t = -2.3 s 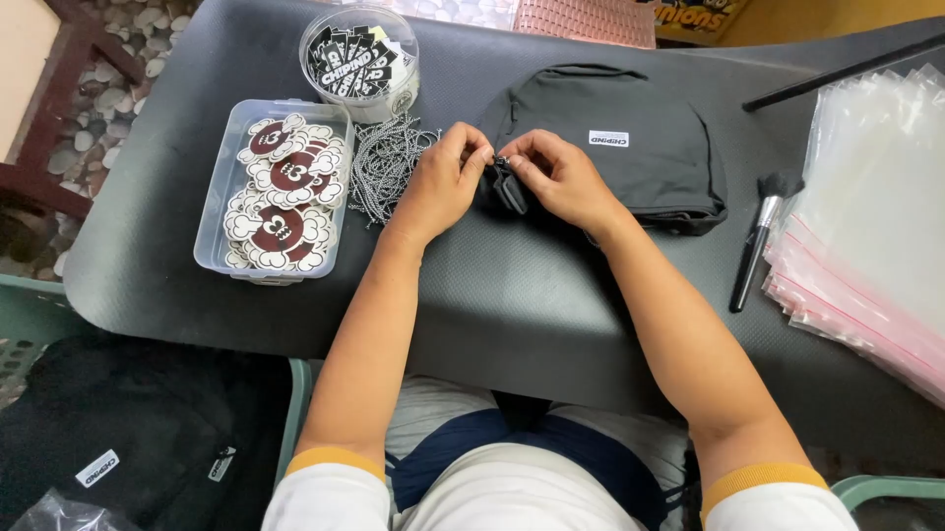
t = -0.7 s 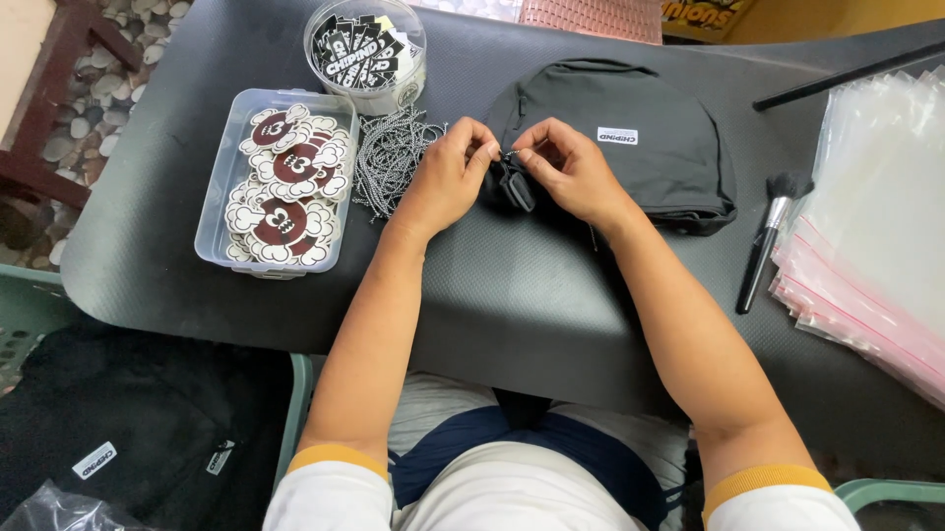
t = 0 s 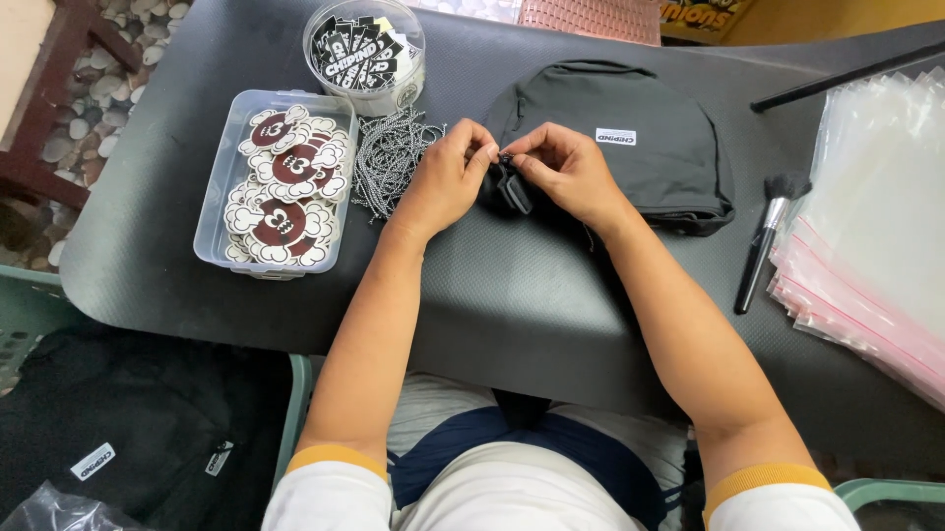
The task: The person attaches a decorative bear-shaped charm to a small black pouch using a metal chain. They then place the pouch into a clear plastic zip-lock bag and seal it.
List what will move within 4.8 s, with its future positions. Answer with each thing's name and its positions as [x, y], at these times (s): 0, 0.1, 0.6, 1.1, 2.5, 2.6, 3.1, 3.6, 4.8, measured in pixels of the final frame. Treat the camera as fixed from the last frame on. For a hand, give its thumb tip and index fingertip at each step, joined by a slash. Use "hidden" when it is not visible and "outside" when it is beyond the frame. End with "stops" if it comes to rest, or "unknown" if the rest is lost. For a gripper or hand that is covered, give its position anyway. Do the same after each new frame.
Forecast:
metal ball chain: [505, 155] [505, 155] [506, 155] [505, 154] [495, 165] [494, 167] [492, 164] [504, 154] [527, 153]
left hand: [493, 146]/[490, 149] [493, 146]/[490, 150] [492, 145]/[489, 150] [493, 147]/[489, 149] [485, 155]/[487, 157] [486, 155]/[488, 157] [486, 155]/[488, 153] [495, 163]/[502, 156] [519, 171]/[516, 172]
right hand: [512, 160]/[507, 147] [509, 159]/[506, 144] [516, 155]/[514, 145] [514, 156]/[512, 139] [506, 183]/[504, 165] [504, 183]/[503, 167] [500, 172]/[501, 161] [513, 155]/[517, 152] [546, 146]/[534, 134]

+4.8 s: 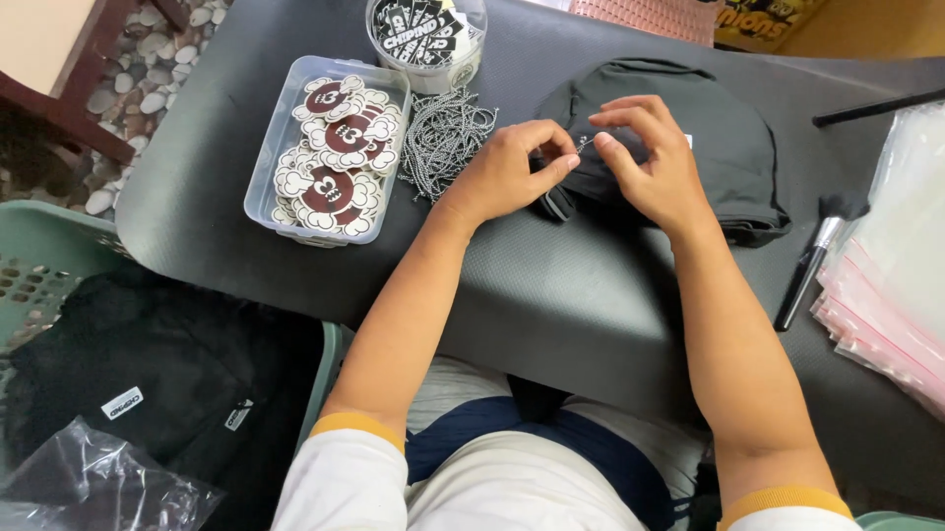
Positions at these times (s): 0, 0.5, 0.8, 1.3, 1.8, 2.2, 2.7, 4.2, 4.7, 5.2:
metal ball chain: [583, 143] [578, 136] [570, 146] [563, 152] [551, 161] [552, 159] [564, 145] stops
brown and white bear charm: [326, 97] [326, 97] [326, 97] [327, 89] [328, 81] [517, 102] [568, 120] stops
left hand: [573, 161]/[570, 161] [570, 153]/[567, 150] [506, 100]/[490, 99] [351, 107]/[341, 106] [307, 80]/[311, 90] [485, 110]/[483, 109] [546, 133]/[543, 131] [547, 144]/[547, 149] stops
right hand: [603, 138]/[593, 125] [578, 142]/[585, 143] [576, 138]/[583, 140] [568, 146]/[577, 146] [559, 157]/[572, 154] [557, 153]/[565, 150] [566, 145]/[574, 145] [563, 144]/[567, 146] [564, 145]/[570, 143] [564, 145]/[596, 140]

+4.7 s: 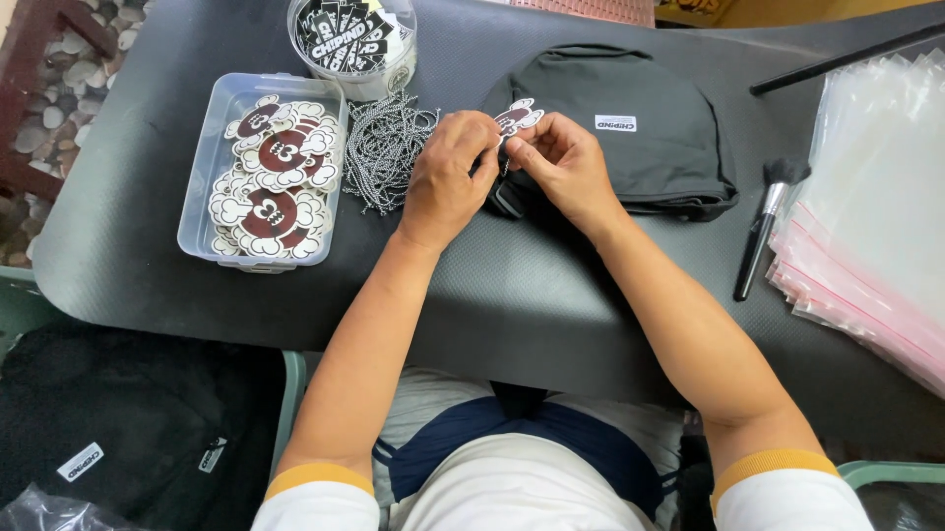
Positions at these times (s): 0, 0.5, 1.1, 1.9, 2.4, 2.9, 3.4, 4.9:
metal ball chain: [505, 145] [502, 144] [506, 143] [536, 137] [531, 163] [524, 155] [527, 142] [524, 140]
brown and white bear charm: [511, 121] [509, 125] [504, 129] [497, 148] [495, 149] [496, 155] stops
left hand: [491, 144]/[494, 152] [491, 145]/[495, 154] [487, 149]/[491, 155] [504, 153]/[502, 156] [498, 143]/[496, 147] [515, 152]/[510, 149] [521, 154]/[521, 150] [522, 151]/[524, 149]
right hand: [510, 143]/[516, 140] [509, 144]/[541, 135] [510, 146]/[508, 132] [562, 145]/[538, 120] [546, 175]/[549, 169] [538, 169]/[536, 158] [536, 143]/[544, 139] [530, 143]/[549, 82]

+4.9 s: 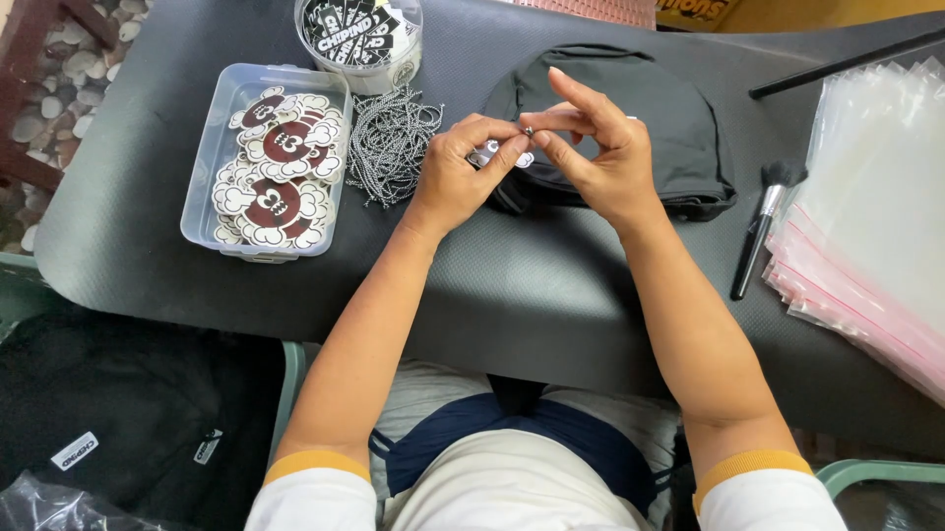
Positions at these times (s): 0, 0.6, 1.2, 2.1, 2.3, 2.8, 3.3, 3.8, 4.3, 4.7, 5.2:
left hand: [524, 144]/[527, 142] [522, 145]/[523, 141] [517, 145]/[518, 143] [523, 146]/[511, 138] [522, 142]/[508, 140] [519, 145]/[511, 145] [516, 149]/[511, 149] [507, 140]/[503, 138] [510, 140]/[506, 136] [512, 143]/[509, 139] [516, 142]/[512, 131]
right hand: [533, 136]/[553, 75] [536, 140]/[516, 131] [560, 128]/[544, 128] [534, 146]/[516, 125] [531, 148]/[511, 132] [523, 150]/[510, 132] [529, 139]/[538, 126] [511, 143]/[519, 136] [513, 140]/[512, 131] [513, 139]/[511, 132] [520, 131]/[519, 124]

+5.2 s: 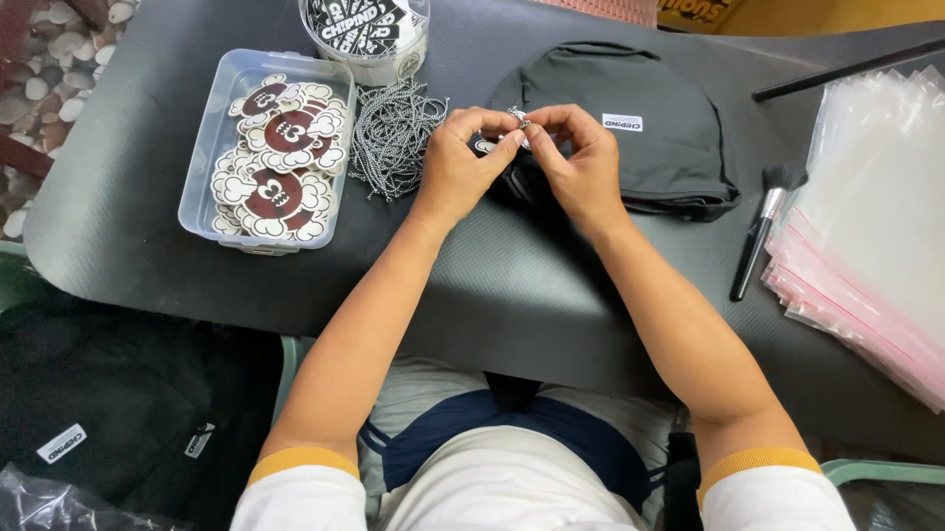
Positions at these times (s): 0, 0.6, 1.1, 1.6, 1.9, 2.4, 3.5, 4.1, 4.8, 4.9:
brown and white bear charm: [502, 137] [500, 137] [498, 138] [501, 136] [501, 136] [503, 139] [503, 152] stops

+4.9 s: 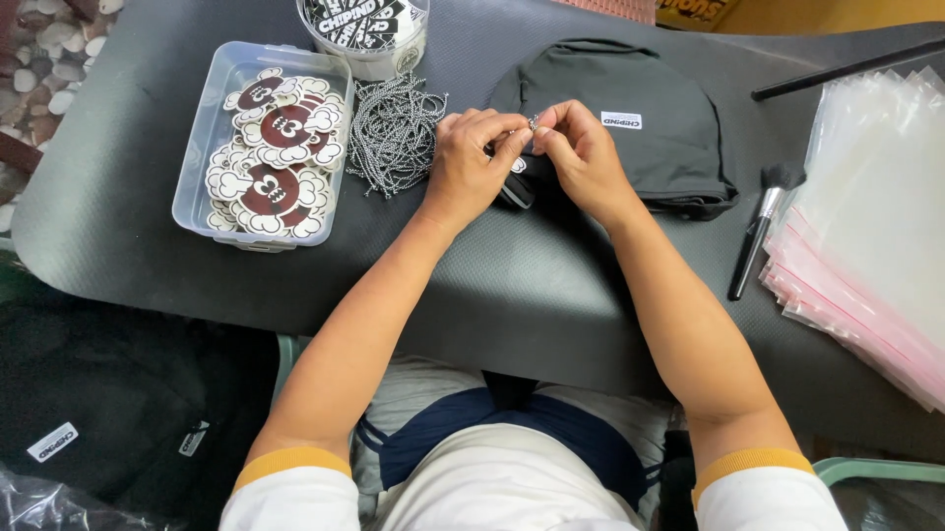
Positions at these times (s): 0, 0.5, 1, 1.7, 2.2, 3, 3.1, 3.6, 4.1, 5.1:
small black pouch: [614, 127] [614, 127] [614, 127] [614, 127] [615, 131] [618, 160] stops
metal ball chain: [533, 124] [527, 127] [528, 124] [527, 137] [528, 146] hidden hidden hidden hidden hidden
brown and white bear charm: [505, 153] [502, 149] [501, 151] [531, 130] [546, 134] [539, 158] stops
black makeup brush: [758, 227] [758, 227] [758, 227] [758, 227] [758, 227] [756, 225] [752, 228] [666, 143] [698, 155] [650, 107]
left hand: [527, 134]/[530, 132] [525, 139]/[520, 137] [526, 134]/[524, 129] [538, 140]/[527, 125] [527, 152]/[516, 118] [516, 138]/[508, 126] [522, 140]/[510, 128] [537, 153]/[520, 148] [531, 157]/[519, 157] [534, 165]/[520, 174]
right hand: [540, 129]/[539, 128] [535, 131]/[534, 130] [535, 129]/[533, 128] [549, 134]/[552, 99] [667, 110]/[701, 83] [730, 247]/[744, 218] [728, 250]/[742, 222] [682, 167]/[679, 146] [707, 165]/[698, 157] [641, 130]/[656, 126]

